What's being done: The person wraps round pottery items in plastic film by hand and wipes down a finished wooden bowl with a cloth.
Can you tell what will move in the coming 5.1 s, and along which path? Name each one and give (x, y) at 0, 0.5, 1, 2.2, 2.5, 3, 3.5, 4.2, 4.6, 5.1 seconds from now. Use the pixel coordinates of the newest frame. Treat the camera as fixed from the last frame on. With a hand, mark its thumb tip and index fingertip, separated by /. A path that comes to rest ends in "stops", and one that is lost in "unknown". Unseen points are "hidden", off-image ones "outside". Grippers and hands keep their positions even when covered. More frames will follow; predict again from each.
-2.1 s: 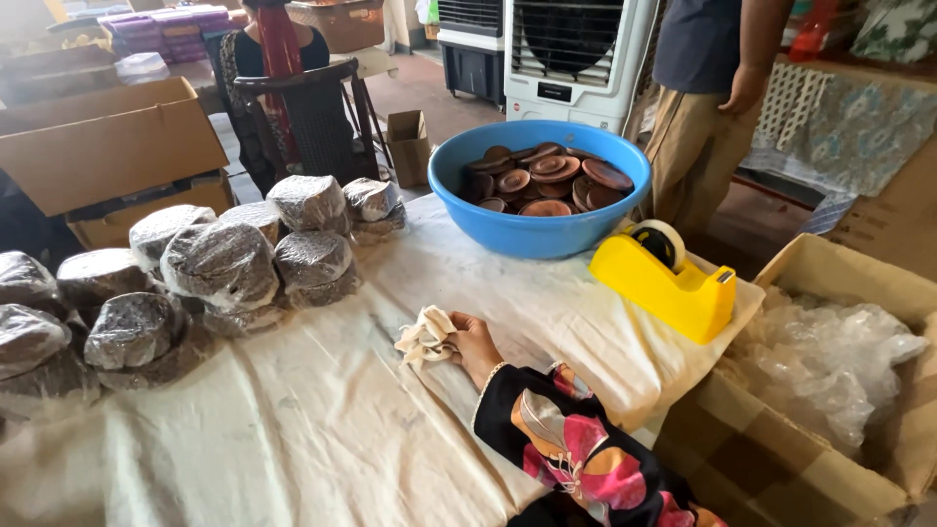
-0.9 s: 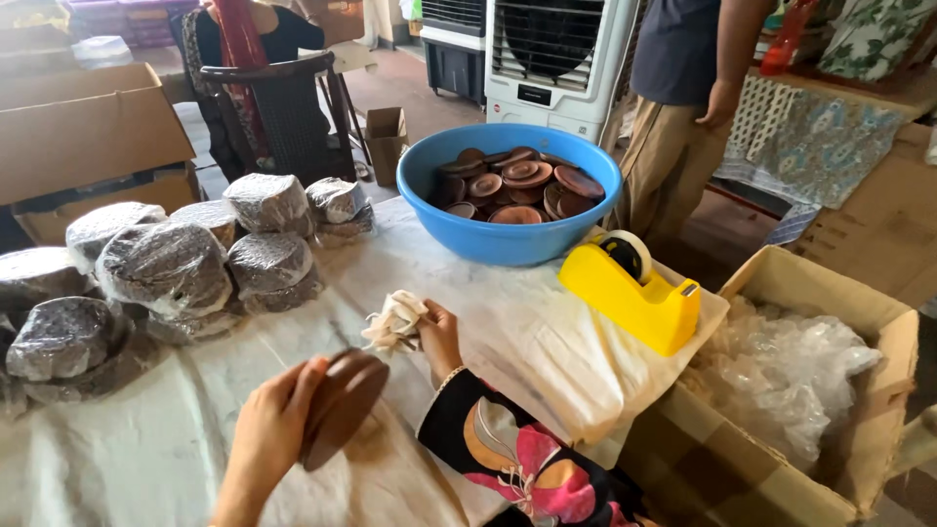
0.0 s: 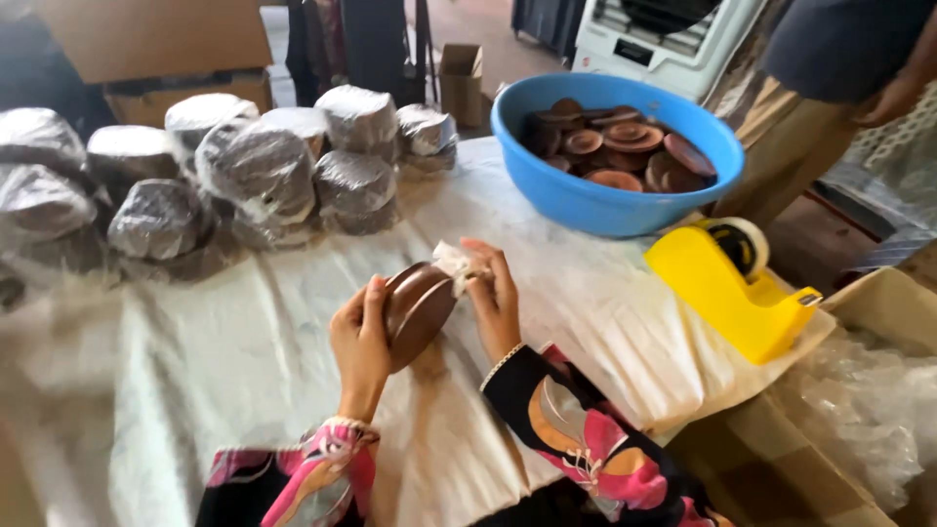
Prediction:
crumpled white cloth: (460, 265) (445, 278) (393, 296) (442, 271) (441, 267) (406, 287) (452, 273) (457, 274) (429, 305) (439, 320)
round brown wooden bowl: (416, 313) (418, 313) (409, 313) (408, 314) (410, 312) (403, 315) (415, 316) (414, 313) (396, 307) (404, 309)
left hand: (371, 283)/(385, 285) (388, 288)/(398, 294) (381, 294)/(392, 280) (363, 280)/(386, 282) (373, 280)/(387, 288) (377, 284)/(395, 286) (374, 286)/(390, 282) (391, 291)/(372, 259) (362, 279)/(344, 255) (387, 277)/(382, 246)
right hand: (469, 279)/(463, 252) (464, 287)/(444, 275) (405, 326)/(385, 312) (456, 288)/(443, 273) (459, 282)/(444, 253) (413, 319)/(394, 295) (475, 265)/(448, 259) (438, 273)/(438, 280) (406, 319)/(409, 303) (420, 307)/(424, 323)

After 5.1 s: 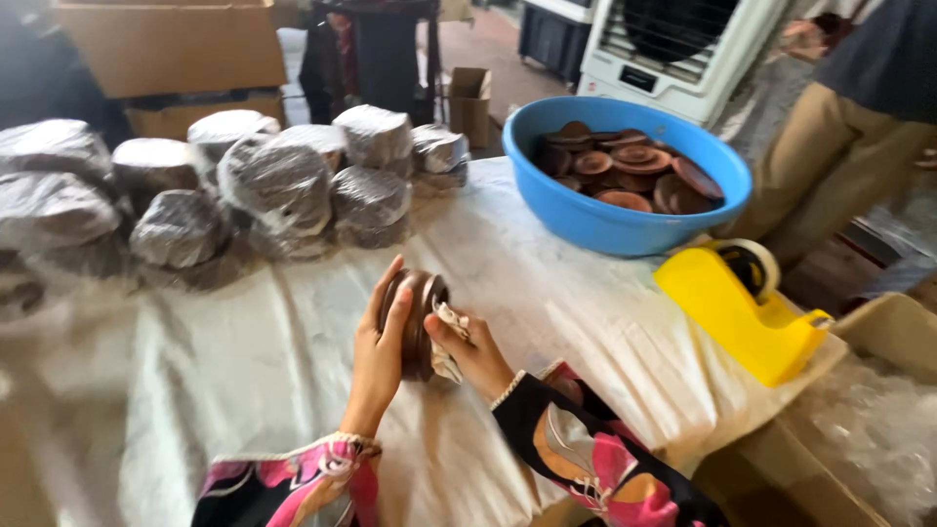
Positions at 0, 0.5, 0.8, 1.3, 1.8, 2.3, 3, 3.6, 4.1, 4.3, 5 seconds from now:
crumpled white cloth: (449, 337) (420, 319) (403, 378) (410, 338) (418, 334) (438, 324) (470, 298) (496, 277) (494, 278) (416, 294) (409, 303)
round brown wooden bowl: (416, 325) (391, 327) (396, 320) (400, 327) (404, 324) (409, 314) (415, 316) (434, 309) (422, 331) (401, 328) (406, 322)
left hand: (401, 293)/(394, 263) (364, 287)/(377, 265) (349, 287)/(369, 265) (370, 285)/(387, 264) (372, 286)/(383, 264) (398, 293)/(391, 263) (378, 289)/(391, 262) (403, 307)/(411, 277) (390, 302)/(399, 300) (365, 299)/(376, 302) (346, 300)/(357, 304)
right hand: (431, 323)/(435, 340) (422, 331)/(431, 305) (419, 380)/(410, 365) (426, 345)/(403, 330) (421, 348)/(405, 327) (427, 307)/(414, 296) (394, 378)/(403, 342) (484, 272)/(456, 268) (513, 266)/(494, 281) (398, 344)/(394, 302) (398, 341)/(397, 289)

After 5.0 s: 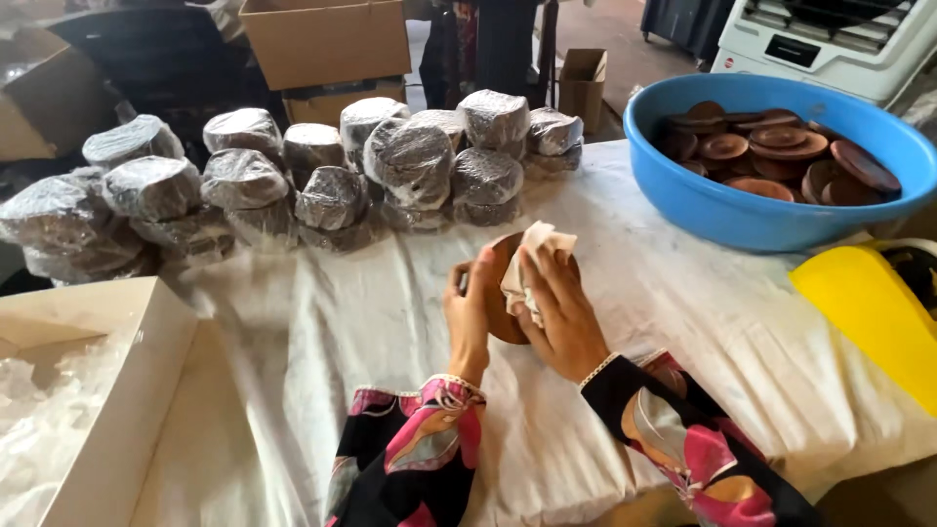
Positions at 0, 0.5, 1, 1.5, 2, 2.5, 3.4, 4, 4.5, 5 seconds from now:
crumpled white cloth: (534, 268) (509, 290) (563, 295) (606, 276) (582, 306) (597, 291) (571, 281) (553, 274) (510, 294) (569, 294)
round brown wooden bowl: (524, 288) (526, 285) (530, 303) (550, 295) (553, 310) (530, 297) (559, 292) (542, 301) (545, 295) (555, 318)
left hand: (474, 260)/(481, 267) (484, 258)/(487, 267) (555, 301)/(525, 272) (543, 288)/(525, 260) (576, 299)/(547, 293) (430, 263)/(462, 258) (479, 272)/(514, 272) (505, 266)/(530, 279) (487, 270)/(515, 274) (525, 275)/(550, 283)
right hand: (520, 302)/(525, 253) (504, 341)/(493, 293) (563, 268)/(531, 259) (603, 255)/(583, 247) (556, 281)/(555, 270) (594, 256)/(580, 249) (607, 271)/(580, 264) (541, 283)/(544, 258) (504, 330)/(507, 267) (568, 261)/(562, 239)

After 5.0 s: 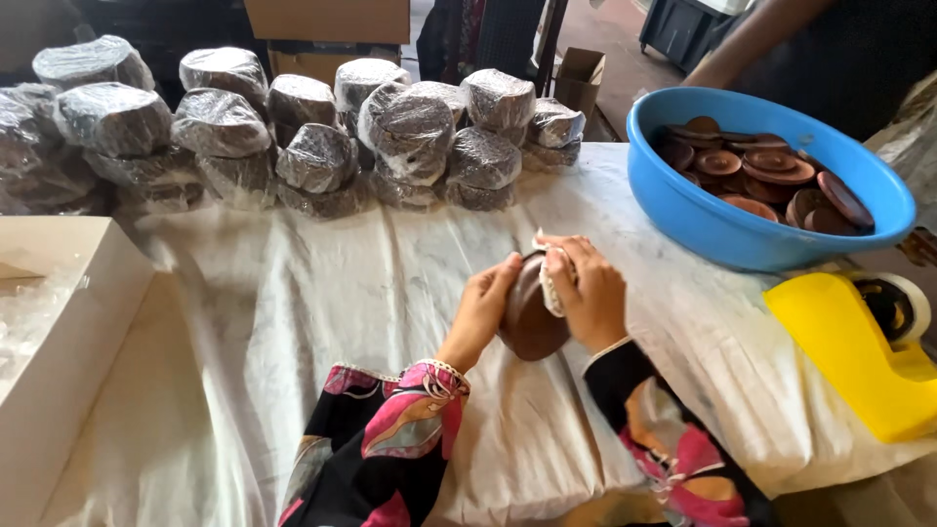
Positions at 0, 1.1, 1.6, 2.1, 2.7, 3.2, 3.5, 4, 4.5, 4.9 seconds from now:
crumpled white cloth: (549, 283) (583, 285) (559, 285) (539, 284) (505, 341) (507, 288) (504, 300) (498, 297) (499, 300) (527, 272)
round brown wooden bowl: (531, 306) (543, 318) (531, 297) (492, 267) (499, 289) (496, 285) (496, 283) (497, 285) (510, 289) (502, 286)
left hand: (506, 259)/(530, 270) (531, 264)/(527, 277) (559, 277)/(538, 249) (478, 232)/(427, 214) (464, 236)/(490, 236) (490, 239)/(494, 230) (490, 239)/(495, 228) (484, 241)/(486, 231) (505, 250)/(506, 232) (494, 244)/(498, 231)
right hand: (552, 249)/(548, 227) (573, 262)/(553, 255) (548, 241)/(545, 273) (537, 248)/(527, 276) (483, 333)/(510, 322) (488, 301)/(512, 274) (485, 327)/(511, 277) (476, 348)/(495, 278) (491, 326)/(506, 319) (520, 276)/(537, 260)

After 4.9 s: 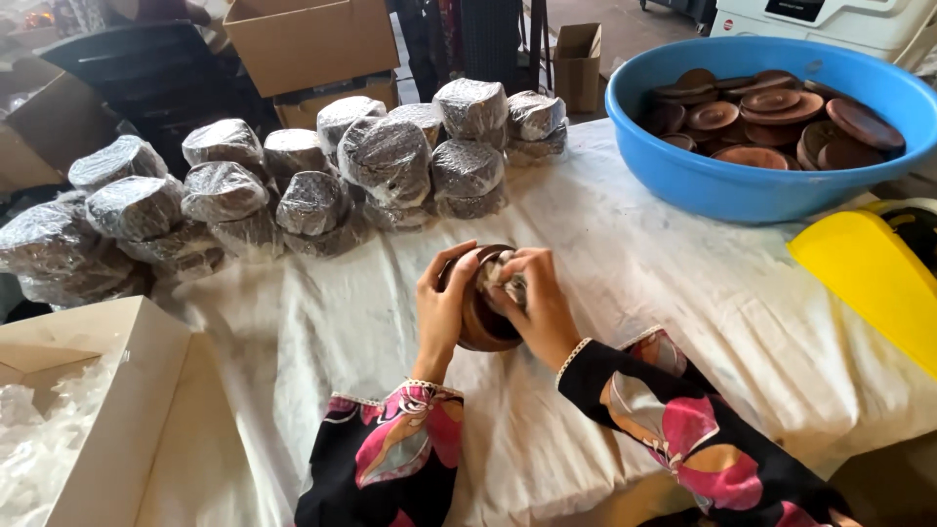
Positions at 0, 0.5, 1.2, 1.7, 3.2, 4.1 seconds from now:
crumpled white cloth: (505, 280) (502, 289) (497, 302) (494, 306) (490, 288) (495, 299)
right hand: (498, 285)/(513, 266) (480, 335)/(501, 307) (474, 352)/(505, 294) (470, 352)/(477, 281) (473, 350)/(502, 284) (501, 302)/(498, 282)

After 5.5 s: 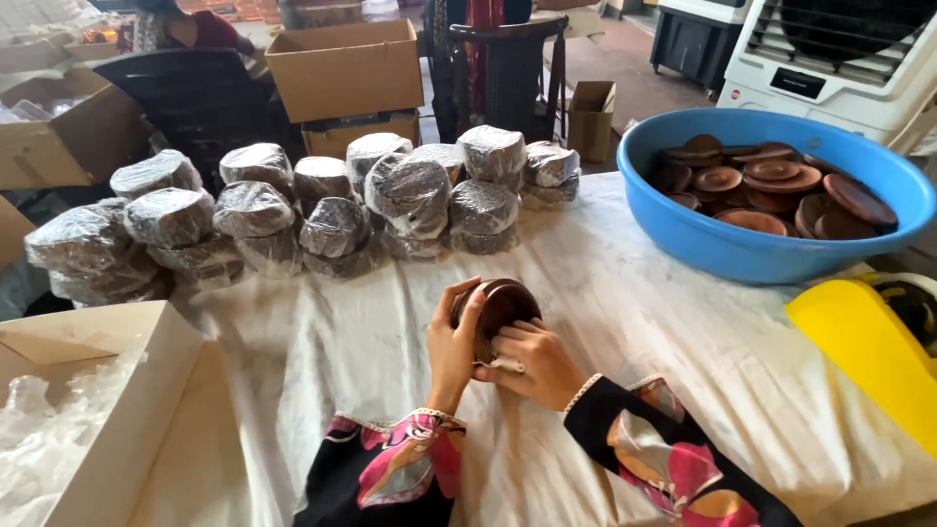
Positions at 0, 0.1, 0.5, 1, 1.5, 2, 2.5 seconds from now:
crumpled white cloth: (507, 360) (505, 354) (500, 328) (501, 353) (535, 312) (554, 334) hidden
round brown wooden bowl: (496, 324) (494, 330) (495, 327) (500, 324) (422, 354) stops
left hand: (477, 294)/(476, 280) (479, 296)/(478, 281) (478, 297)/(475, 281) (486, 300)/(483, 281) (390, 305)/(405, 304) (578, 361)/(545, 279) (530, 343)/(531, 348)
right hand: (479, 378)/(498, 353) (481, 366)/(497, 340) (475, 379)/(499, 324) (475, 384)/(493, 357) (523, 307)/(527, 308) (561, 283)/(513, 285) (673, 231)/(658, 213)

